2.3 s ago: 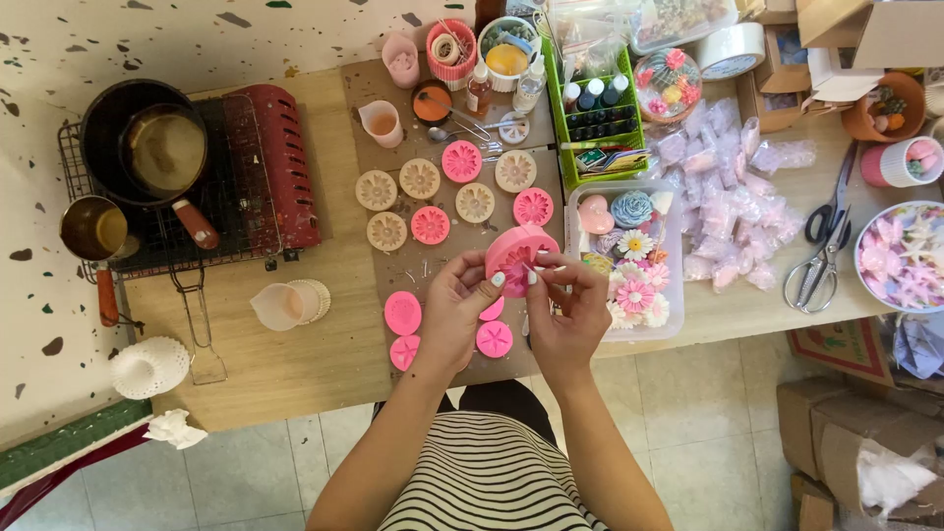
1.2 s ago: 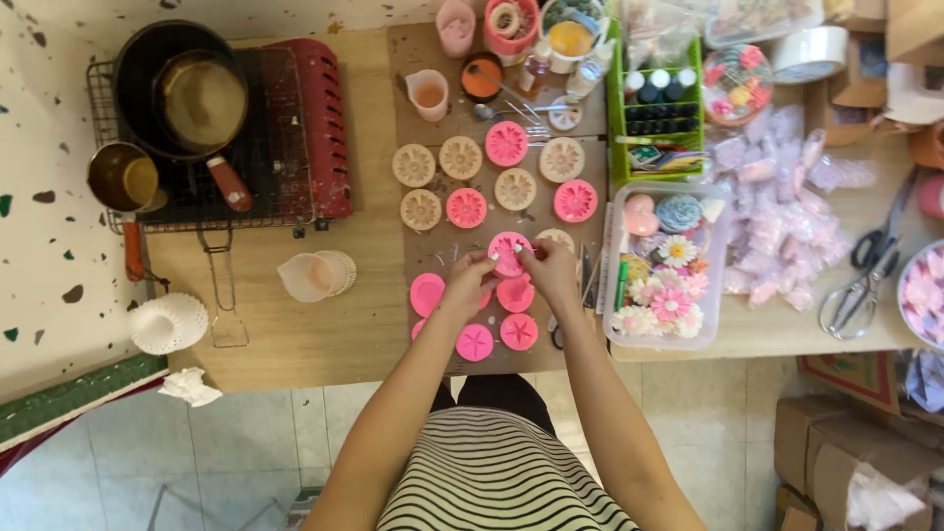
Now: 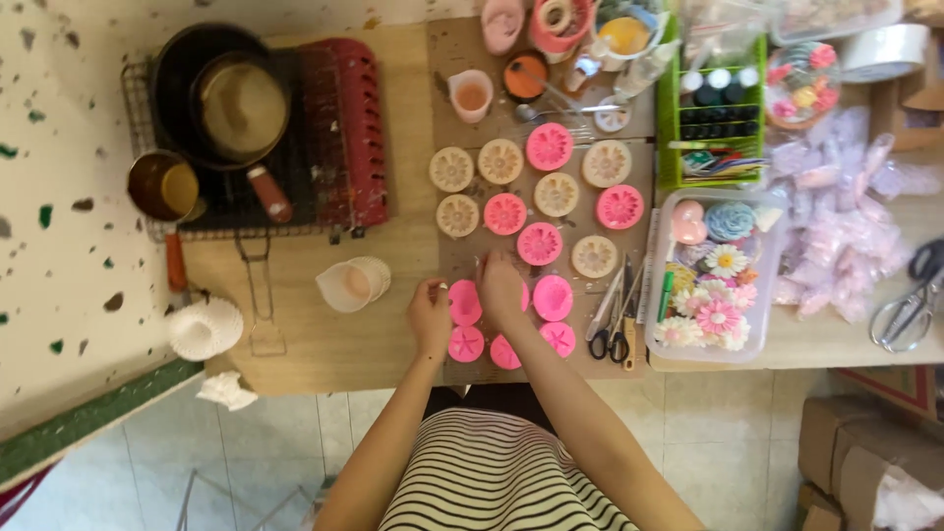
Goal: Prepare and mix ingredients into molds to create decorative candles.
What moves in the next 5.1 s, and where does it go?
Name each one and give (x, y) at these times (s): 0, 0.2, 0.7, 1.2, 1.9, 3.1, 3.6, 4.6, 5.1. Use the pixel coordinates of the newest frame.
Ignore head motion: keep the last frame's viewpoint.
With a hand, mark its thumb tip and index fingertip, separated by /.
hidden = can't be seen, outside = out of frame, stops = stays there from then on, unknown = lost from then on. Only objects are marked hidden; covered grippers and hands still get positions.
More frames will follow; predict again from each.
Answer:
beige silicone flower mold: (594, 257) (594, 257) (614, 263) (608, 254) (636, 292) (609, 303) (597, 295) (557, 262) (561, 251)
left hand: (441, 287)/(443, 281) (520, 269)/(524, 251) (597, 267)/(597, 253) (588, 254)/(577, 246) (589, 281)/(586, 269) (585, 299)/(579, 291) (580, 304)/(572, 296) (542, 259)/(535, 252) (541, 251)/(536, 245)
right hand: (478, 262)/(487, 260) (548, 271)/(553, 268) (632, 327)/(636, 314) (638, 299)/(640, 288) (630, 297)/(635, 294) (604, 303)/(606, 299) (591, 297)/(596, 295) (577, 268)/(582, 259) (575, 254)/(580, 249)

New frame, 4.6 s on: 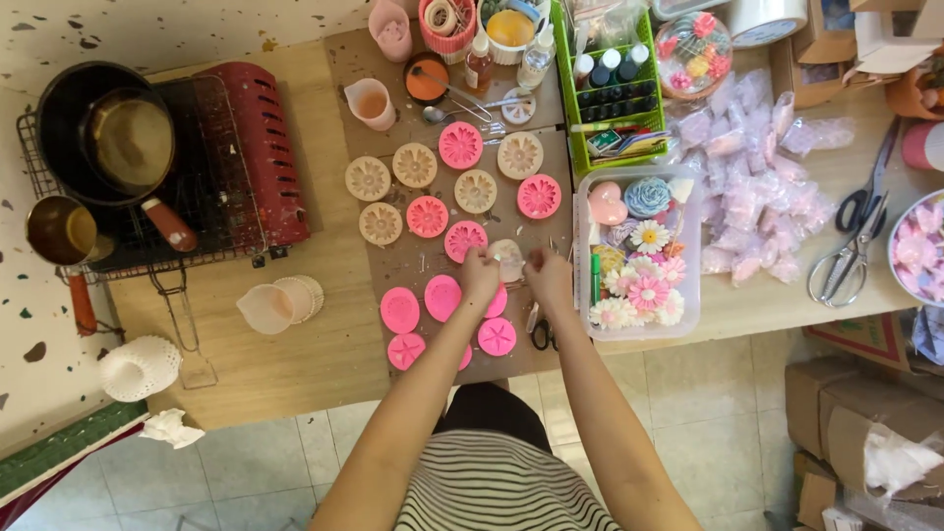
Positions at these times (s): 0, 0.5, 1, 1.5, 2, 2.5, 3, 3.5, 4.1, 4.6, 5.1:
beige silicone flower mold: (504, 260) (507, 248) (515, 233) (502, 258) stops
thin metal stirring spoon: hidden hidden hidden hidden hidden hidden hidden (376, 134) (403, 112) (436, 95) (388, 95)
left hand: (495, 259)/(489, 253) (494, 251)/(489, 245) (504, 228)/(499, 225) (476, 242)/(460, 208) (472, 253)/(474, 211) (510, 320)/(498, 282) (347, 378)/(342, 337) (258, 368)/(267, 381) (230, 410)/(223, 398) (245, 422)/(245, 412) (259, 427)/(258, 418)
right hand: (527, 264)/(532, 255) (523, 250)/(529, 245) (526, 245)/(533, 244) (522, 249)/(530, 251) (525, 252)/(531, 256) (527, 272)/(512, 268) (452, 294)/(447, 294) (345, 279)/(344, 286) (422, 130)/(429, 120) (487, 114)/(496, 94) (465, 85)/(471, 79)

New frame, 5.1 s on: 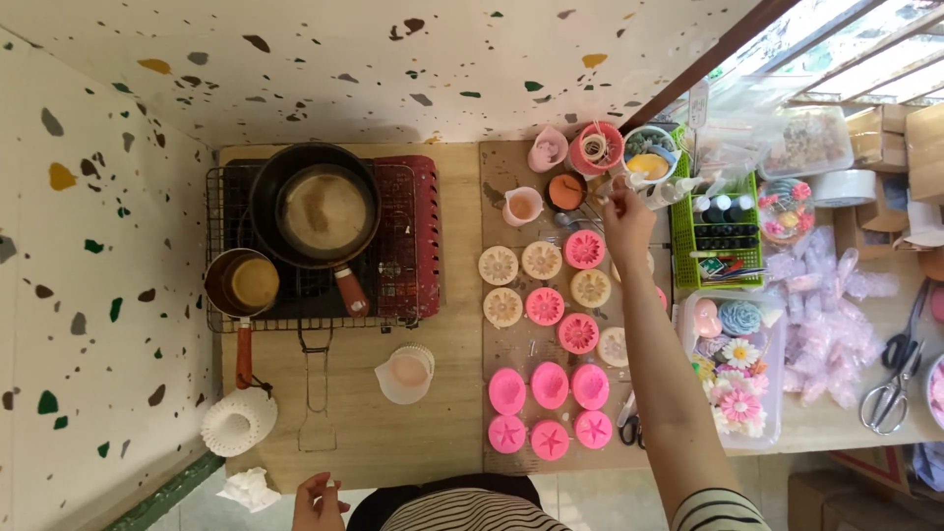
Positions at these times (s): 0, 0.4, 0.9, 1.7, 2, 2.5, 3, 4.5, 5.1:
thin metal stirring spoon: (570, 206) (546, 205) (512, 202) (527, 206) (528, 203) (534, 213) (540, 208) outside outside
left hand: (330, 487)/(327, 477) (333, 491)/(331, 480) (339, 493)/(335, 483) (343, 495)/(339, 485) (344, 494)/(341, 485) (344, 494)/(343, 486) (346, 500)/(343, 494) (580, 506)/(571, 500) (688, 462)/(678, 449)
right hand: (609, 200)/(613, 196) (584, 179)/(588, 178) (519, 193)/(516, 185) (546, 193)/(542, 190) (547, 191)/(544, 189) (550, 202)/(547, 199) (573, 189)/(564, 194) outside outside

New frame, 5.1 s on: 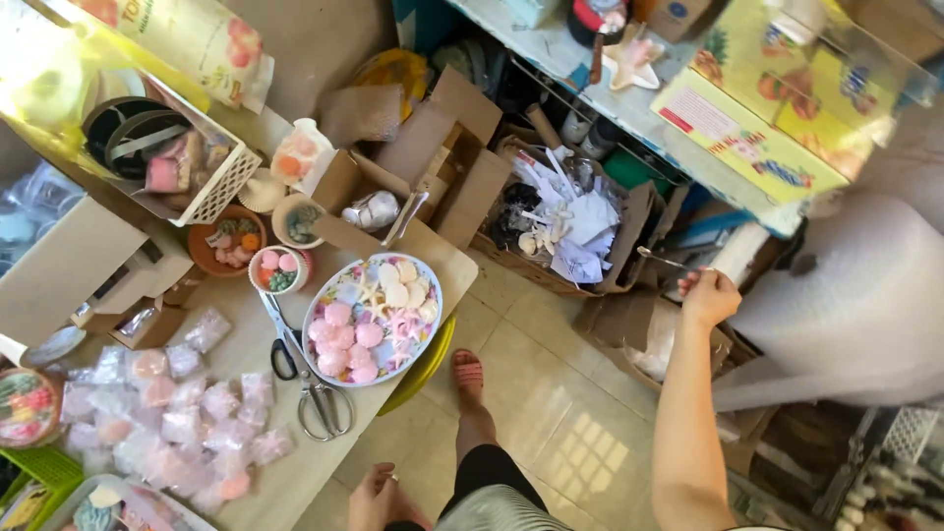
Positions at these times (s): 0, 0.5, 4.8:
thin metal stirring spoon: (668, 263) (624, 208) hidden
left hand: (393, 476)/(390, 465) (370, 515)/(371, 506) unknown
right hand: (710, 267)/(700, 268) (670, 220)/(659, 219) outside

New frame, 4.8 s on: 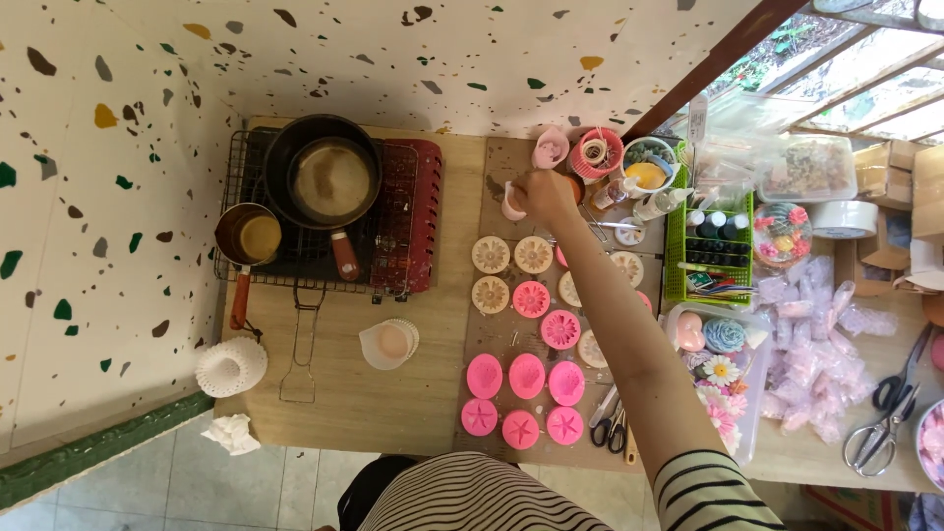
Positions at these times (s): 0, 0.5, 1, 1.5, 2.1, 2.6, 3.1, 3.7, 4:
small clear bottle of amber liquid: (608, 195) (608, 195) (600, 195) (622, 191) (500, 390) (501, 400) (529, 366) (490, 298) (481, 288)
white spray pump cap: (625, 184) hidden hidden hidden (529, 377) (526, 405) (569, 361) (653, 292) hidden
right hand: (514, 194)/(516, 190) (595, 199)/(615, 199) (610, 182)/(638, 182) (623, 178)/(641, 180) (509, 374)/(539, 386) (532, 424)/(543, 407) (601, 383)/(595, 355) (656, 290)/(663, 283) (684, 245)/(697, 243)

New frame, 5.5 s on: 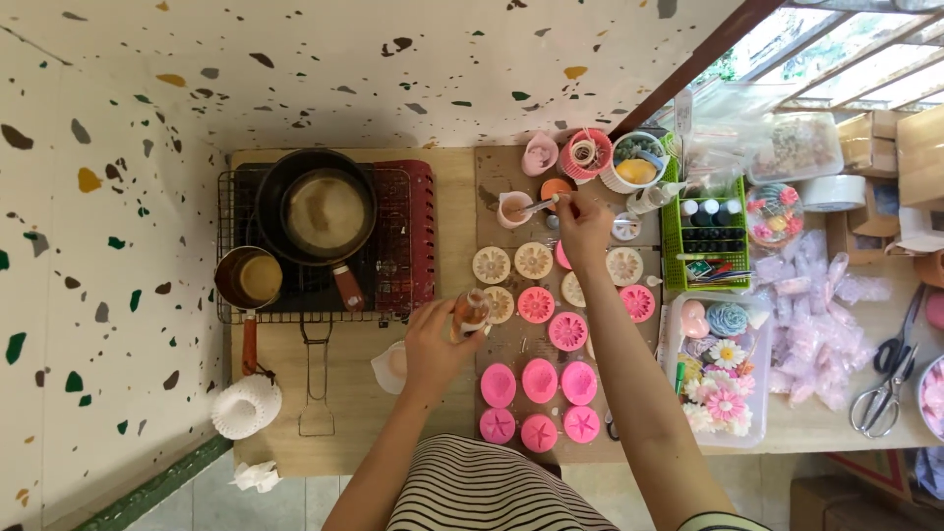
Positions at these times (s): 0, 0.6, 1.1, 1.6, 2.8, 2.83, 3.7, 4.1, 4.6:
small clear bottle of amber liquid: (470, 311) (478, 276) (485, 275) (486, 273) (480, 251) (482, 248) (470, 239) stops
clear plastic pipette: (537, 208) (564, 248) (527, 265) (517, 265) (531, 231) (530, 229) (532, 196) (530, 194) (547, 203)
left hand: (480, 332)/(459, 300) (485, 299)/(464, 264) (488, 300)/(470, 263) (488, 297)/(471, 258) (487, 270)/(471, 235) (487, 268)/(471, 233) (477, 257)/(457, 233) (477, 257)/(458, 232) (481, 255)/(466, 229)
right hand: (560, 196)/(563, 197) (597, 245)/(593, 236) (542, 259)/(544, 256) (530, 261)/(532, 253) (554, 227)/(557, 221) (558, 223)/(561, 219) (544, 192)/(547, 190) (543, 189)/(544, 188) (564, 204)/(566, 198)

